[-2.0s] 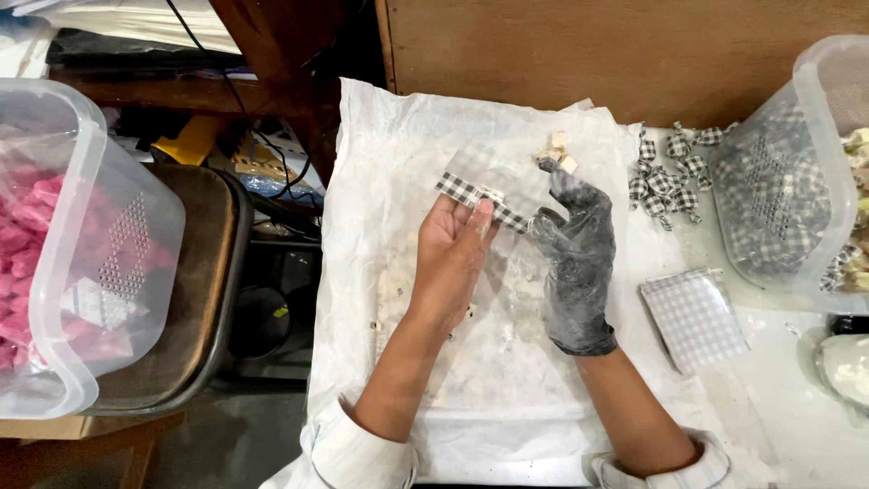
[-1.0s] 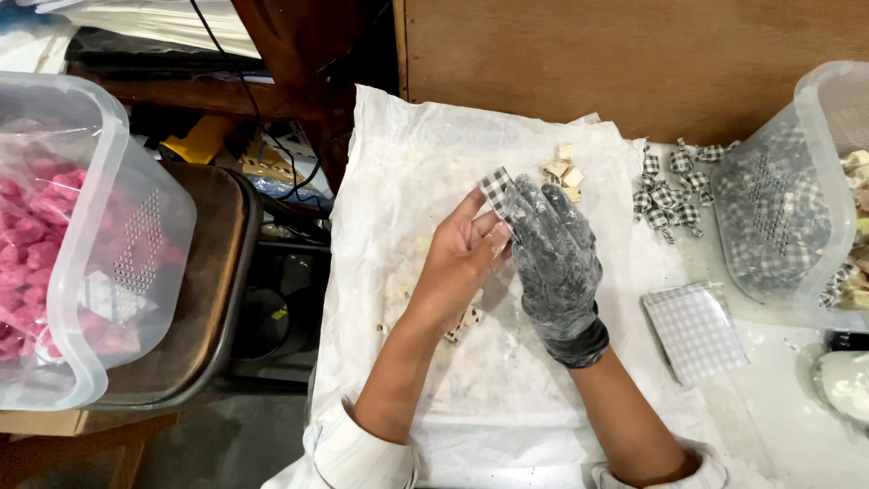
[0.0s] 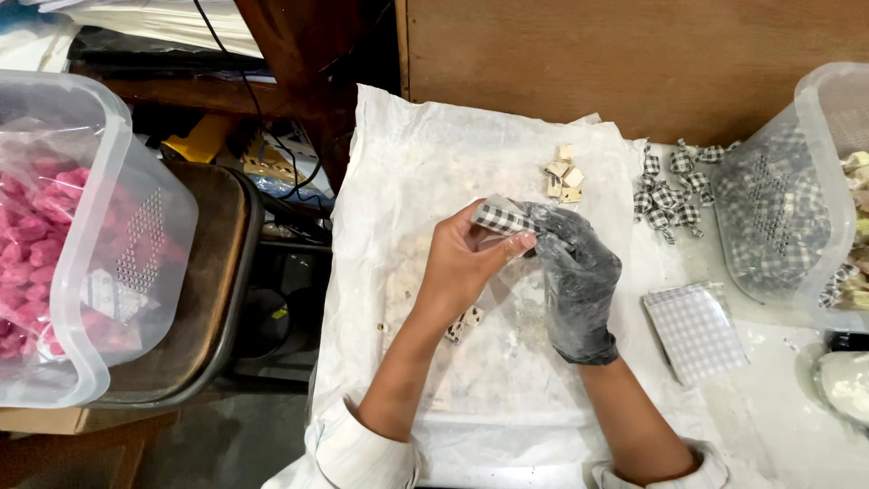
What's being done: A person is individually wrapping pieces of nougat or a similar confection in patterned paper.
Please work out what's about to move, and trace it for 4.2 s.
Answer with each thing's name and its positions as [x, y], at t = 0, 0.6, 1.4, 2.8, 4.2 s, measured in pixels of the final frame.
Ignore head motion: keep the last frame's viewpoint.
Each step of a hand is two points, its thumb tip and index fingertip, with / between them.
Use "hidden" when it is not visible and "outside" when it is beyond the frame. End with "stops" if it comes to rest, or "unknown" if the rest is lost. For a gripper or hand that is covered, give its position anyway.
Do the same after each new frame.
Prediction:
nougat piece in black-and-white checkered wrapper: [506, 220] [526, 228] [495, 232] [486, 232] [485, 238]
left hand: [536, 244]/[522, 221] [534, 243]/[520, 213] [516, 241]/[510, 217] [497, 252]/[492, 230] [492, 260]/[496, 236]
right hand: [539, 233]/[544, 222] [547, 227]/[545, 215] [515, 233]/[525, 220] [496, 255]/[510, 218] [509, 247]/[514, 233]

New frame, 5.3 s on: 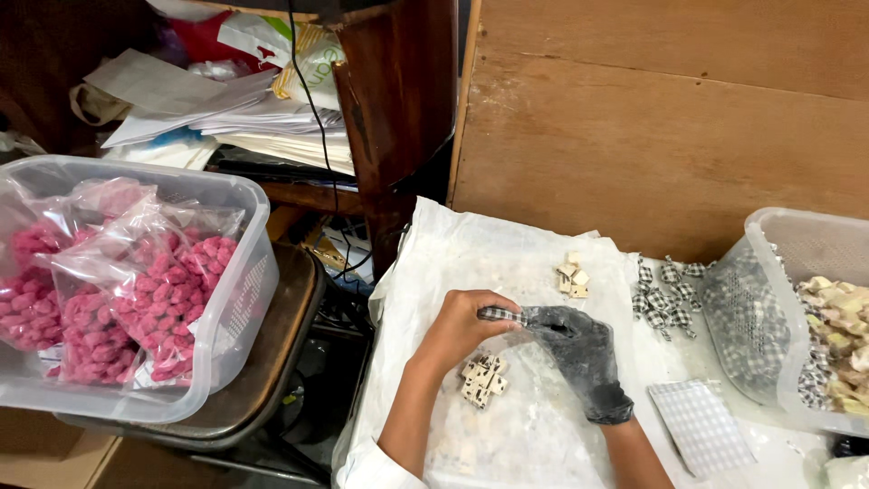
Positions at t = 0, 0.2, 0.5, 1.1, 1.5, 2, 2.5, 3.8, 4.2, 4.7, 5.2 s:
left hand: [514, 332]/[519, 313] [515, 331]/[518, 312] [517, 322]/[517, 311] [515, 326]/[515, 318] [516, 327]/[516, 319] [517, 328]/[515, 319] [517, 326]/[517, 317] [528, 320]/[521, 285] [529, 319]/[515, 281] [534, 326]/[518, 285] [533, 330]/[522, 287]
right hand: [529, 329]/[533, 315] [537, 328]/[540, 316] [536, 328]/[538, 310] [534, 332]/[534, 313] [532, 336]/[535, 320] [536, 335]/[533, 316] [532, 331]/[534, 305] [533, 326]/[550, 318] [529, 317]/[557, 301] [539, 326]/[561, 306] [548, 336]/[562, 322]

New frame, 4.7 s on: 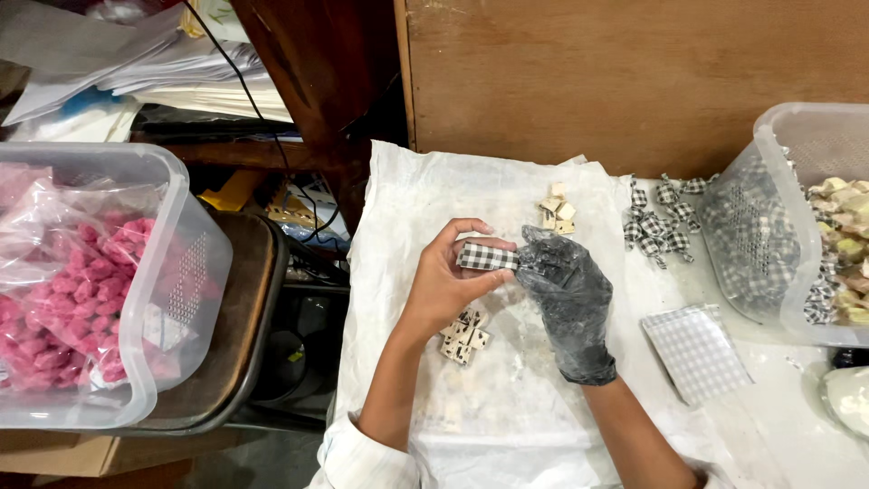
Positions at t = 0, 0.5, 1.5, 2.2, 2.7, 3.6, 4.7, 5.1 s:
left hand: [510, 280]/[490, 235] [510, 284]/[495, 237] [503, 275]/[494, 244] [502, 283]/[496, 243] [505, 278]/[491, 232] [495, 265]/[482, 216] [503, 275]/[487, 229] [515, 281]/[512, 254]
right hand: [522, 273]/[545, 248] [535, 278]/[550, 261] [502, 263]/[524, 228] [513, 268]/[533, 221] [509, 258]/[535, 229] [513, 263]/[544, 236] [519, 281]/[521, 247] [519, 268]/[559, 248]

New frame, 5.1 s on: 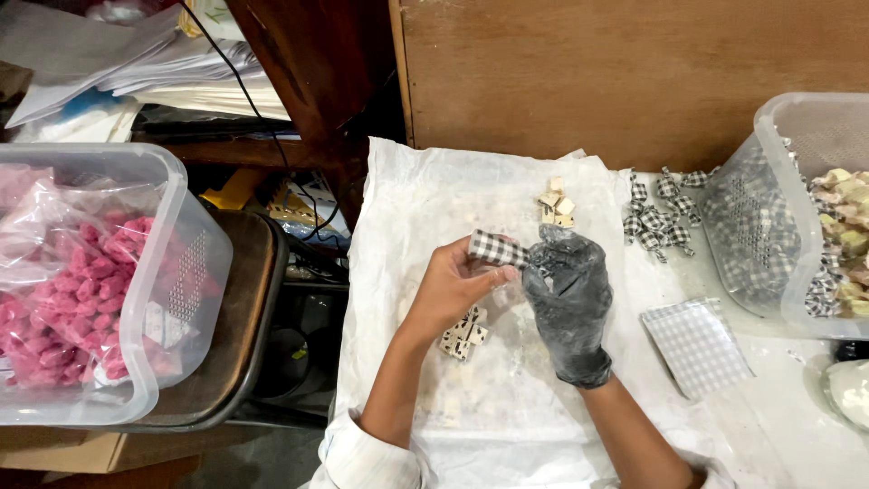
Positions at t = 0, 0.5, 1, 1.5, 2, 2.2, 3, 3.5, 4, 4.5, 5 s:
right hand: [517, 263]/[556, 243] [514, 274]/[532, 226] [524, 262]/[547, 223] [522, 267]/[540, 237] [514, 267]/[532, 228] [519, 273]/[530, 234] [524, 274]/[524, 239] [517, 272]/[518, 234] [512, 271]/[520, 229] stops

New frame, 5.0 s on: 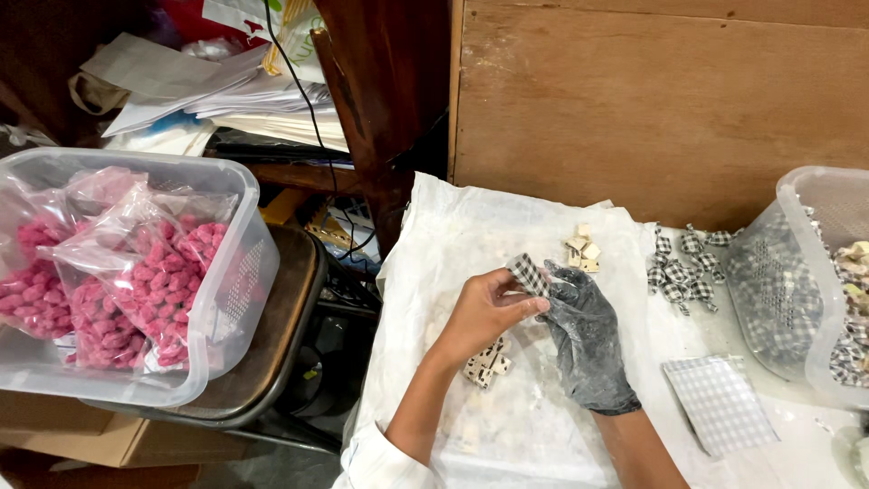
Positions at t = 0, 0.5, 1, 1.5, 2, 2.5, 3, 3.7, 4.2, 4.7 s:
nougat piece in black-and-white checkered wrapper: [530, 277] [528, 278] [533, 278] [527, 274] [536, 295] [534, 295] [546, 301] [539, 290] stops
left hand: [547, 308]/[539, 282] [546, 300]/[542, 274] [546, 299]/[546, 271] [538, 305]/[528, 272] [534, 303]/[537, 284] [529, 298]/[531, 281] [528, 302]/[536, 286] [542, 299]/[535, 276] stops
right hand: [541, 299]/[554, 267] [542, 302]/[556, 271] [543, 304]/[551, 271] [551, 296]/[562, 272] [546, 288]/[542, 283] [528, 310]/[546, 280] [549, 320]/[564, 297] [543, 306]/[567, 283] [541, 293]/[555, 283] [548, 291]/[560, 280]

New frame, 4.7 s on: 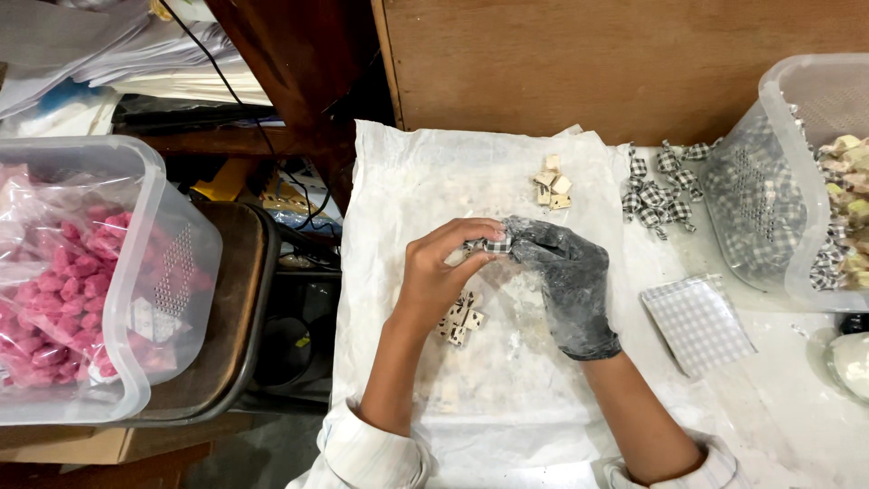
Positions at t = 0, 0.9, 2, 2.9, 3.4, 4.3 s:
left hand: [499, 255]/[500, 237] [505, 253]/[504, 231] [505, 256]/[503, 235] [496, 255]/[501, 237] [496, 240]/[497, 218] [510, 260]/[501, 231]
right hand: [510, 240]/[522, 226] [518, 251]/[518, 245] [521, 246]/[541, 206] [510, 246]/[524, 205] [509, 244]/[543, 220] [511, 244]/[533, 203]

